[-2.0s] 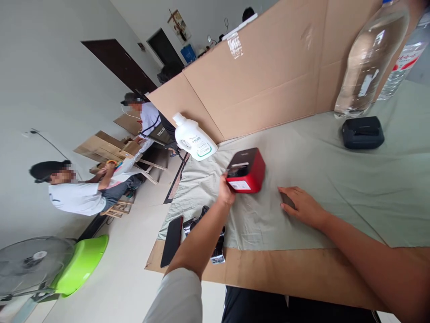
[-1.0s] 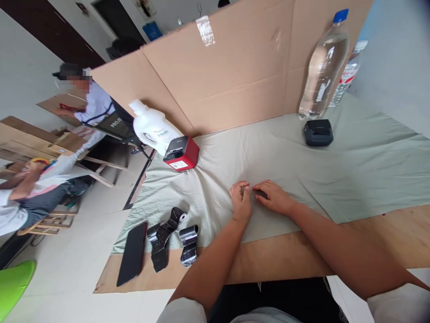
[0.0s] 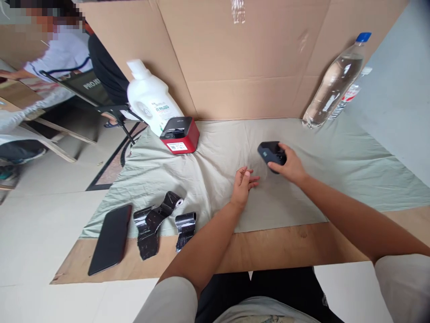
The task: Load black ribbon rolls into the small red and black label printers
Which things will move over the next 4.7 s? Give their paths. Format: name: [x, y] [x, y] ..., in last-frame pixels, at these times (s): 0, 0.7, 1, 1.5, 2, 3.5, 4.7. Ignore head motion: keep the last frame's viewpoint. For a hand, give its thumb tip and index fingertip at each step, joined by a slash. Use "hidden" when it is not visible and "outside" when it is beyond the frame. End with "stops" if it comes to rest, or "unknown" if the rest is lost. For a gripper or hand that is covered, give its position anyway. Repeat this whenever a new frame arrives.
black label printer: [271, 154] [255, 178] [256, 179] [258, 179] [261, 182] [255, 191] [253, 192]
black ribbon roll: [185, 220] [185, 220] [185, 220] [185, 220] [185, 220] [185, 220] [164, 242]
white roll with black ribbon tail: hidden hidden hidden hidden [263, 175] [255, 182] [170, 240]
right hand: [267, 163]/[277, 143] [256, 179]/[263, 159] [258, 180]/[264, 159] [260, 179]/[263, 160] unknown

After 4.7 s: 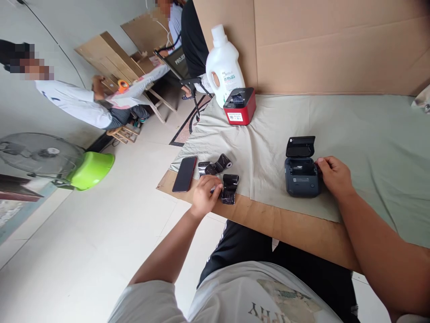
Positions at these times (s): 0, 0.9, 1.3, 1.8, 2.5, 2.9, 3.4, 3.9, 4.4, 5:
black label printer: [302, 174] [301, 176] [302, 177] [302, 177] [304, 181] [302, 177] [298, 162] outside outside outside
black ribbon roll: [215, 188] [300, 166] [299, 169] hidden hidden hidden hidden hidden hidden hidden
left hand: [222, 185]/[225, 186] [298, 168]/[304, 163] [302, 167]/[304, 165] [281, 146]/[288, 145] [308, 174]/[302, 157] [304, 173]/[301, 155] [294, 149]/[288, 150] [297, 161]/[293, 160] [303, 178]/[306, 173] [248, 108]/[236, 97]
right hand: [317, 159]/[316, 166] [313, 160]/[313, 165] [313, 160]/[312, 165] [322, 156]/[315, 162] [305, 169]/[305, 160] [304, 167]/[307, 156] [307, 166]/[302, 156] outside [359, 135]/[374, 125] [297, 163]/[296, 162]

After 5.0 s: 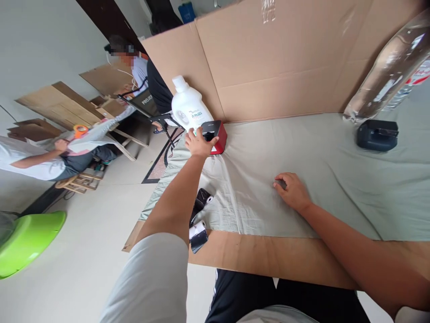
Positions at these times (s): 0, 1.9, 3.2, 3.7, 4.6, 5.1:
red label printer: [214, 137] [288, 192] [289, 189] [284, 185] stops
black ribbon roll with grey end: hidden hidden [291, 183] [289, 178] [208, 179] [181, 196]
left hand: [219, 140]/[206, 131] [272, 197]/[259, 182] [266, 194]/[261, 178] [284, 184]/[287, 178] [206, 179]/[206, 171] [184, 198]/[184, 191]
right hand: [276, 183]/[275, 182] [301, 179]/[289, 161] [305, 194]/[295, 179] [307, 166]/[296, 165] [302, 165]/[294, 169] [302, 165]/[294, 169]

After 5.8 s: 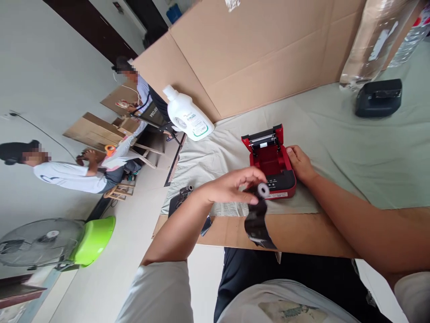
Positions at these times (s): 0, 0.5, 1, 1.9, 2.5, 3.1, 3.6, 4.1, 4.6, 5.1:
red label printer: [271, 168] [271, 170] [271, 169] [271, 170] [273, 172] [220, 134] [211, 135] stops
black ribbon roll with white end: [259, 190] [274, 164] [269, 165] hidden hidden hidden hidden hidden hidden hidden
left hand: [258, 202]/[265, 184] [275, 170]/[274, 164] [258, 143]/[257, 134] [244, 178]/[258, 172] unknown
right hand: [287, 147]/[283, 152] [286, 146]/[282, 152] [289, 146]/[283, 153] [292, 156]/[281, 167] [288, 149]/[285, 156] [274, 165]/[273, 161] [273, 167]/[272, 165] [277, 165]/[276, 164] [353, 110]/[376, 93] [348, 110]/[373, 99]

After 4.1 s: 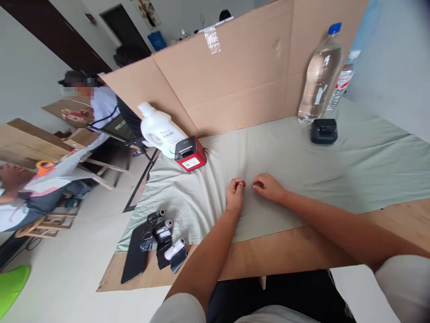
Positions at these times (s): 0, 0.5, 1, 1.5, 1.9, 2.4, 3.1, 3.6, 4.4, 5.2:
black label printer: [324, 131] [322, 129] [321, 131] [239, 181] [244, 184] [248, 182] [250, 183] [252, 196] stops
left hand: [242, 181]/[243, 182] [249, 182]/[249, 184] [249, 183]/[249, 185] [231, 177]/[238, 172] [237, 179]/[239, 174] [239, 180]/[242, 175] [240, 183]/[241, 178] [239, 177]/[247, 184] [252, 189]/[254, 188] [260, 196]/[253, 195]
right hand: [256, 183]/[255, 182] [310, 138]/[323, 127] [307, 137]/[321, 131] [240, 195]/[243, 178] [243, 188]/[253, 164] [246, 188]/[255, 164] [252, 182]/[255, 167] [257, 173]/[263, 182] [257, 176]/[261, 178] [257, 176]/[261, 178]

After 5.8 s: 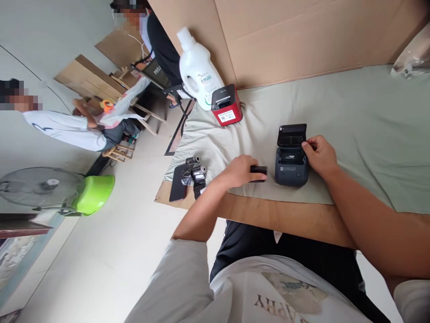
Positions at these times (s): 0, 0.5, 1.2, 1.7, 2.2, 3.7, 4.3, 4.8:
black label printer: [292, 162] [292, 162] [290, 163] [291, 163] [291, 165] [287, 164] [290, 153] hidden
black ribbon roll: [259, 170] [216, 161] stops
white roll with black ribbon tail: [207, 188] [203, 181] [295, 160] [292, 158] hidden hidden hidden hidden
left hand: [268, 175]/[257, 173] [211, 186]/[208, 184] [287, 164]/[290, 159] [290, 159]/[288, 158] [293, 166]/[281, 142] [289, 156]/[284, 145] [279, 143]/[280, 147] [290, 155]/[284, 157]
right hand: [302, 142]/[305, 145] [302, 142]/[304, 144] [302, 144]/[302, 144] [301, 142]/[301, 140] [298, 142]/[301, 146] [290, 157]/[288, 148] [296, 144]/[294, 144] unknown

